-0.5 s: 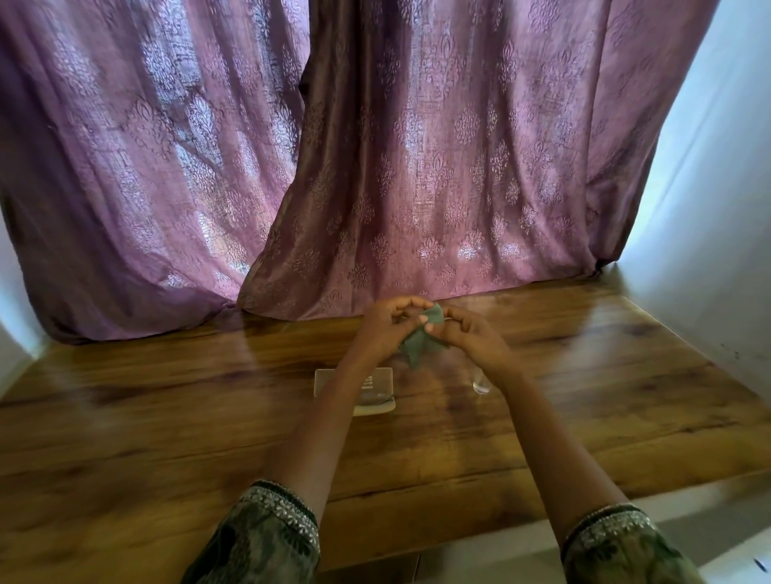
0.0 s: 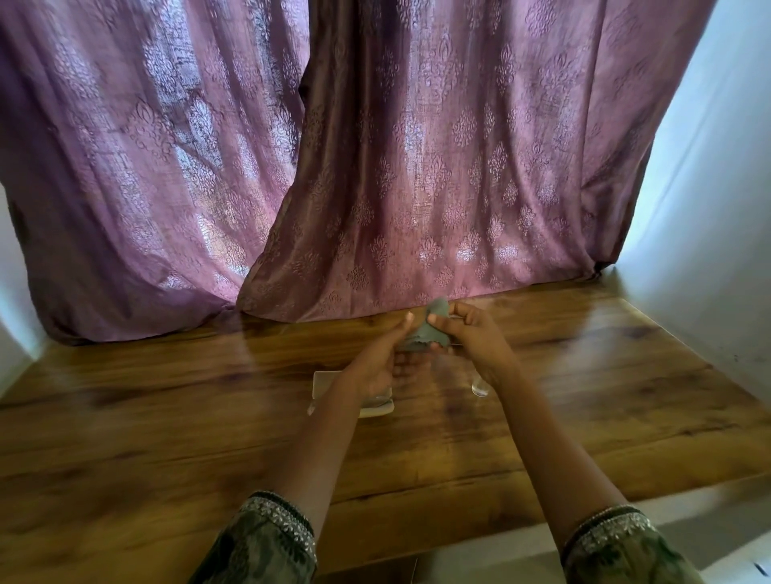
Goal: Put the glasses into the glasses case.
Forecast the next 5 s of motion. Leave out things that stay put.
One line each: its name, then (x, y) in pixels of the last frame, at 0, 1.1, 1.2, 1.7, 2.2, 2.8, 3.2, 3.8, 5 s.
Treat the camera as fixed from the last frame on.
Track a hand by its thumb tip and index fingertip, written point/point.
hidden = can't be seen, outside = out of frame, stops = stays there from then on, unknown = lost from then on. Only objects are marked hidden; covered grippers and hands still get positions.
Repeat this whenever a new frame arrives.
green cleaning cloth: (428, 329) (430, 337) (429, 336) (424, 330) (413, 324) (410, 332) (402, 352) (400, 377) (354, 407)
translucent plastic glasses case: (365, 399) (365, 399) (365, 399) (365, 399) (365, 399) (365, 399) (348, 392) (348, 398) (347, 399)
left hand: (415, 317)/(432, 340) (406, 336)/(417, 332) (406, 335)/(418, 330) (415, 328)/(411, 316) (399, 324)/(397, 317) (313, 368)/(306, 368) (316, 400)/(314, 392) (310, 425)/(308, 387) (312, 427)/(316, 389)
right hand: (427, 319)/(427, 317) (452, 336)/(439, 331) (451, 337)/(438, 332) (439, 325)/(437, 318) (432, 320)/(435, 317) (420, 324)/(421, 322) (414, 343)/(415, 341) (407, 368)/(408, 368) (381, 399)/(391, 395)

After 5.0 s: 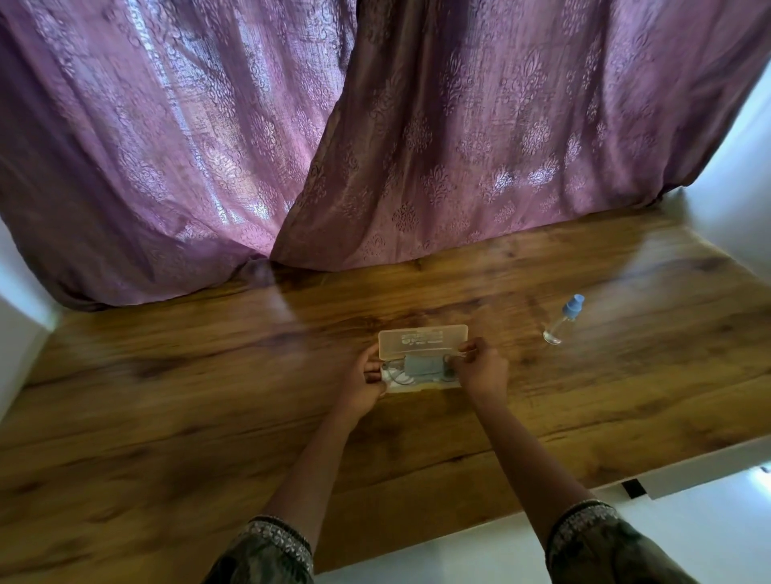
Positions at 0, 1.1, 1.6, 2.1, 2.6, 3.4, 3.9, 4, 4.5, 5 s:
green cleaning cloth: (425, 365) (452, 370) hidden hidden hidden hidden hidden hidden hidden hidden
translucent plastic glasses case: (423, 359) (452, 370) (456, 368) (465, 367) (468, 360) (428, 311) stops
left hand: (383, 388)/(379, 347) (409, 389)/(407, 354) (415, 366)/(421, 360) (430, 375)/(418, 351) (435, 369)/(421, 347) (392, 314)/(389, 311) (394, 306)/(381, 304) (393, 304)/(379, 297) (478, 312)/(481, 302) (558, 342)/(553, 318)
right hand: (456, 356)/(465, 350) (497, 380)/(491, 352) (498, 369)/(497, 351) (503, 372)/(500, 363) (506, 365)/(505, 358) (457, 309)/(462, 307) (462, 305)/(466, 301) (471, 308)/(473, 303) (544, 342)/(548, 344) (565, 335)/(571, 323)

